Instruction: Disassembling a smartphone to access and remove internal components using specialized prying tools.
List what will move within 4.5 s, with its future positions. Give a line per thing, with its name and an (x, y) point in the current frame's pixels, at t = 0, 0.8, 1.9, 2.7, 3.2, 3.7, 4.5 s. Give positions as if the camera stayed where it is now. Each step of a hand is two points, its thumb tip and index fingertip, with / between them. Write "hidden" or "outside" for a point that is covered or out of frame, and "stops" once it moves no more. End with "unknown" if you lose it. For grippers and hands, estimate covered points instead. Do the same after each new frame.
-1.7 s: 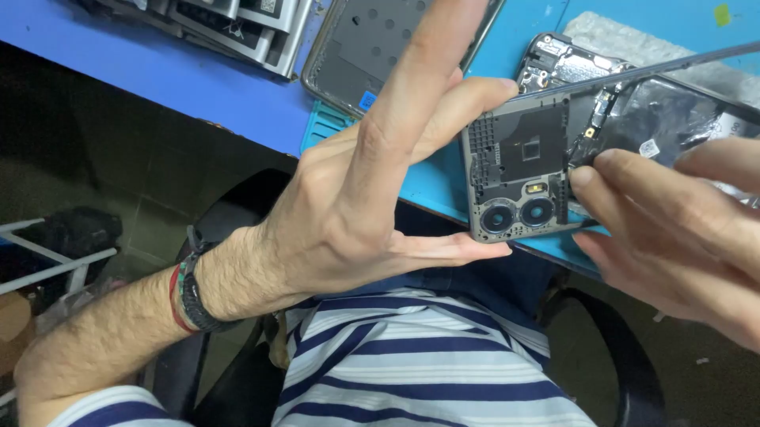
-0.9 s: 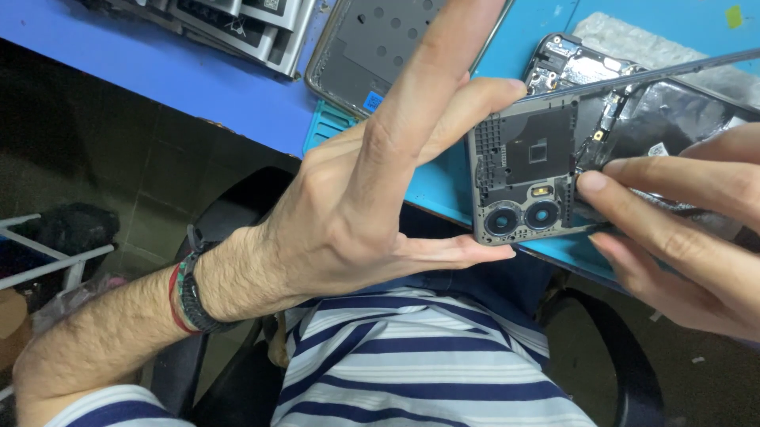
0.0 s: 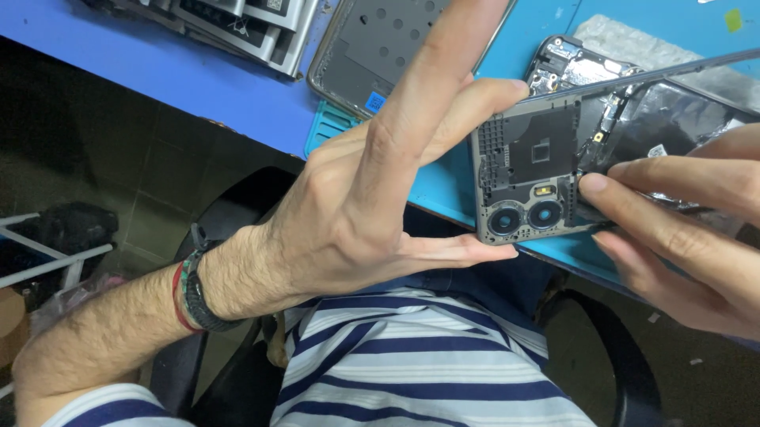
left hand: (537, 237)/(459, 76) (538, 243)/(454, 76) (534, 242)/(427, 82) (527, 244)/(437, 81) (528, 247)/(428, 78) (530, 249)/(432, 78) (529, 244)/(432, 92)
right hand: (622, 245)/(586, 176) (621, 245)/(585, 177) (651, 230)/(589, 172) (643, 230)/(592, 178) (646, 228)/(583, 182) (630, 223)/(579, 176) (668, 176)/(608, 144)

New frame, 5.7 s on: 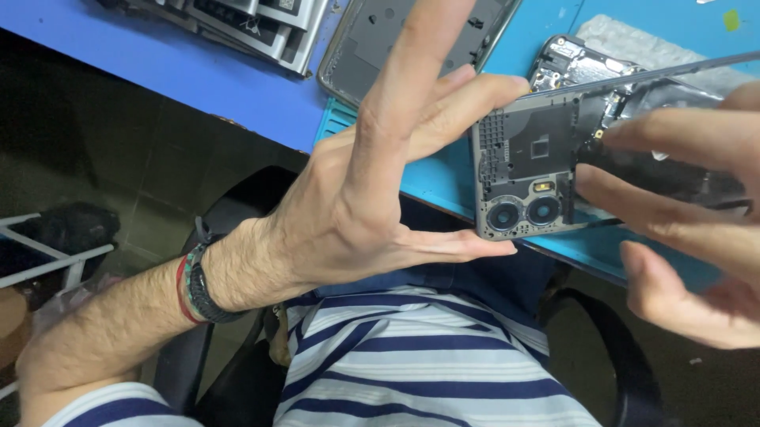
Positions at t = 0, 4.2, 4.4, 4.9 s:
grey phone mid-frame with camera lenses: (620, 148) hidden (740, 191) (746, 223)
opened smartphone body with battery: (665, 113) (665, 113) (698, 187) (682, 214)
right hand: (637, 250)/(584, 169) (718, 297)/outside (745, 307)/outside (743, 317)/(750, 296)

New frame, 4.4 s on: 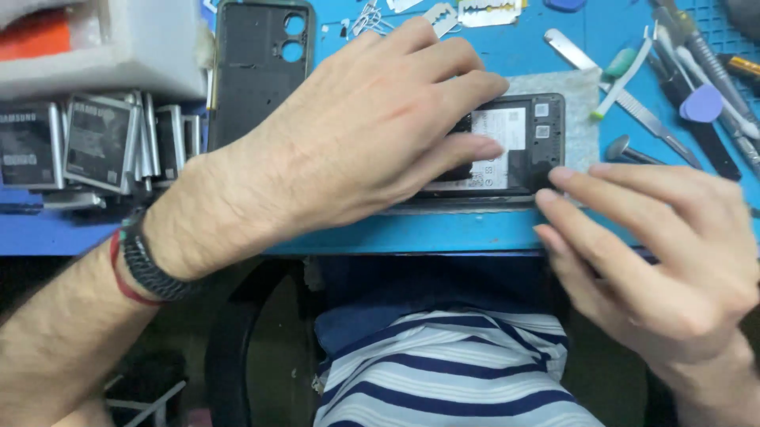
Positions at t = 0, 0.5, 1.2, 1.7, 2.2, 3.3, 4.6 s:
grey phone mid-frame with camera lenses: (475, 145) (511, 160) (517, 160) (488, 164) (520, 177) (500, 167) (457, 136)
opened smartphone body with battery: (477, 148) (500, 168) (499, 164) (478, 168) (509, 180) (495, 171) (456, 148)
bubble wrap sheet: (579, 136) (579, 136) (579, 136) (579, 136) (579, 136) (579, 136) (569, 102)
steel tweezers: (623, 101) (623, 101) (623, 101) (651, 39) (626, 77) stops
white and green toothbrush head: (622, 77) (622, 77) (622, 77) (671, 32) (645, 51) stops
left hand: (495, 155)/(491, 88) (527, 146)/(532, 67) (558, 205)/(557, 96) (496, 222)/(548, 97) (493, 213)/(558, 106) (541, 146)/(527, 52) (497, 8)/outside
right hand: (544, 223)/(544, 197) (550, 231)/(547, 213) (659, 149)/(649, 125) (685, 129)/(656, 103) (599, 219)/(609, 202) (586, 209)/(585, 200) (621, 27)/outside

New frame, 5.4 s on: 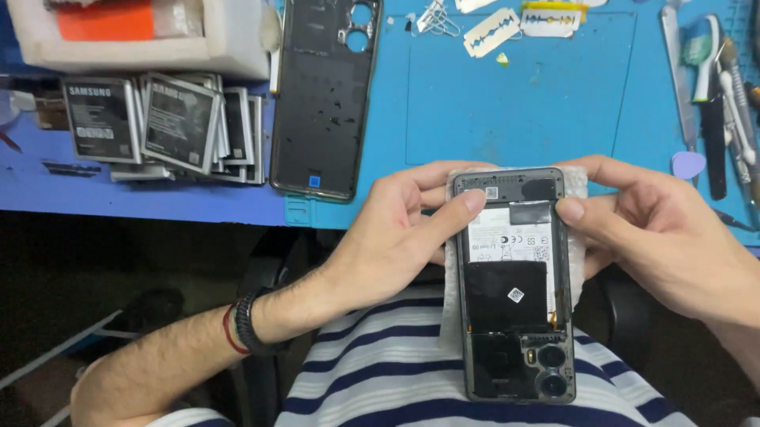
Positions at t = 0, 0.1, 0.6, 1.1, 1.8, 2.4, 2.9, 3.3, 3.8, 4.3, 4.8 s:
grey phone mid-frame with camera lenses: (514, 285) (509, 298) (513, 303) (516, 302) (515, 302) (525, 283) (521, 263) (525, 213) (519, 157) (524, 148) (539, 121)
opened smartphone body with battery: (514, 285) (509, 298) (513, 303) (516, 302) (515, 302) (525, 283) (521, 263) (525, 213) (519, 157) (524, 148) (539, 121)
bubble wrap sheet: (452, 297) (449, 305) (449, 313) (448, 308) (449, 309) (454, 295) (452, 281) (451, 238) (443, 209) (447, 190) (455, 184)
left hand: (480, 197)/(500, 168) (482, 211)/(497, 180) (499, 214)/(514, 189) (484, 192)/(507, 205) (520, 210)/(510, 211) (485, 174)/(515, 183) (472, 172)/(499, 188) (478, 118)/(506, 133) (472, 98)/(506, 108) (478, 83)/(508, 96) (487, 85)/(513, 81)
right hand: (559, 207)/(532, 193) (551, 219)/(523, 203) (539, 197)/(535, 207) (550, 194)/(548, 212) (543, 195)/(541, 209) (566, 187)/(550, 188) (572, 180)/(567, 193) (584, 161)/(540, 161) (578, 107)/(541, 107) (605, 83)/(550, 119) (598, 101)/(560, 78)

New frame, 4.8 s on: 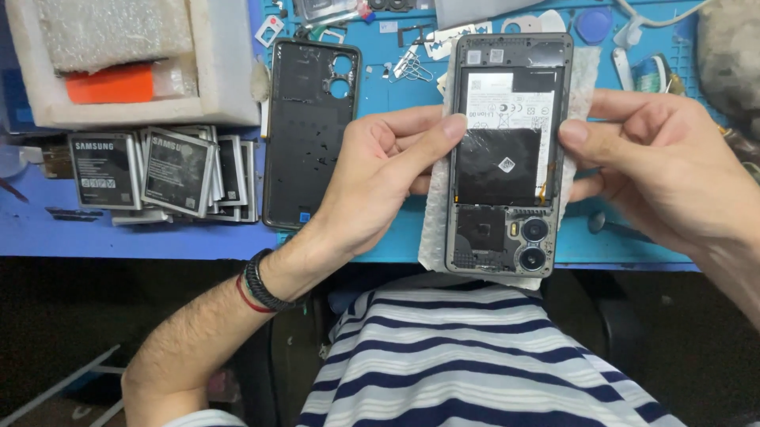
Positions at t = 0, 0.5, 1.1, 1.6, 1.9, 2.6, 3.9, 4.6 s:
grey phone mid-frame with camera lenses: (509, 154) (513, 155) (505, 128) (507, 112) (514, 112) (490, 98) (494, 150) (477, 156)
opened smartphone body with battery: (509, 154) (513, 155) (505, 128) (507, 112) (514, 112) (490, 98) (494, 156) (480, 162)
bubble wrap sheet: (437, 213) (436, 214) (429, 201) (434, 192) (435, 198) (455, 193) (423, 201) (420, 208)
left hand: (456, 127)/(481, 120) (456, 126)/(478, 109) (444, 101)/(468, 83) (444, 123)/(450, 74) (444, 120)/(457, 65) (441, 131)/(425, 85) (434, 127)/(431, 44) (421, 128)/(436, 103)
right hand: (561, 135)/(528, 112) (565, 134)/(533, 110) (574, 158)/(532, 139) (565, 150)/(532, 113) (568, 150)/(535, 111) (563, 167)/(546, 78) (497, 57)/(492, 41) (544, 179)/(528, 127)

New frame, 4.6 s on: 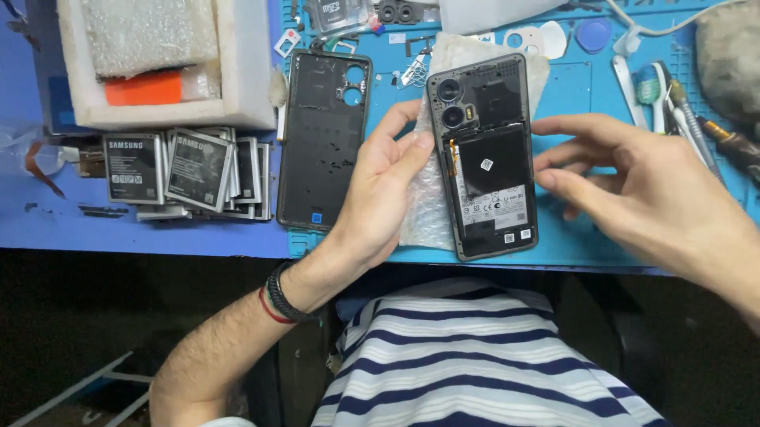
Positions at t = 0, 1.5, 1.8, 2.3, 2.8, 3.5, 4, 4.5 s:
grey phone mid-frame with camera lenses: (484, 158) (499, 160) (520, 167) (520, 177) (523, 195) (518, 202) (519, 200) (523, 207)
opened smartphone body with battery: (487, 164) (499, 163) (519, 170) (520, 181) (524, 197) (518, 204) (519, 202) (523, 209)
bubble wrap sheet: (430, 208) (545, 208) (565, 219) (463, 195) (467, 220) (461, 221) (462, 218) (465, 226)
left hand: (432, 132)/(446, 108) (442, 148)/(481, 122) (459, 156)/(498, 133) (451, 144)/(439, 85) (486, 142)/(492, 81) (469, 116)/(483, 96) (471, 98)/(462, 118) (468, 103)/(468, 87)
right hand: (550, 182)/(535, 133) (552, 142)/(570, 97) (535, 131)/(548, 65) (532, 137)/(539, 73) (532, 154)/(538, 89) (526, 160)/(529, 102) (527, 158)/(529, 97) (524, 158)/(515, 99)

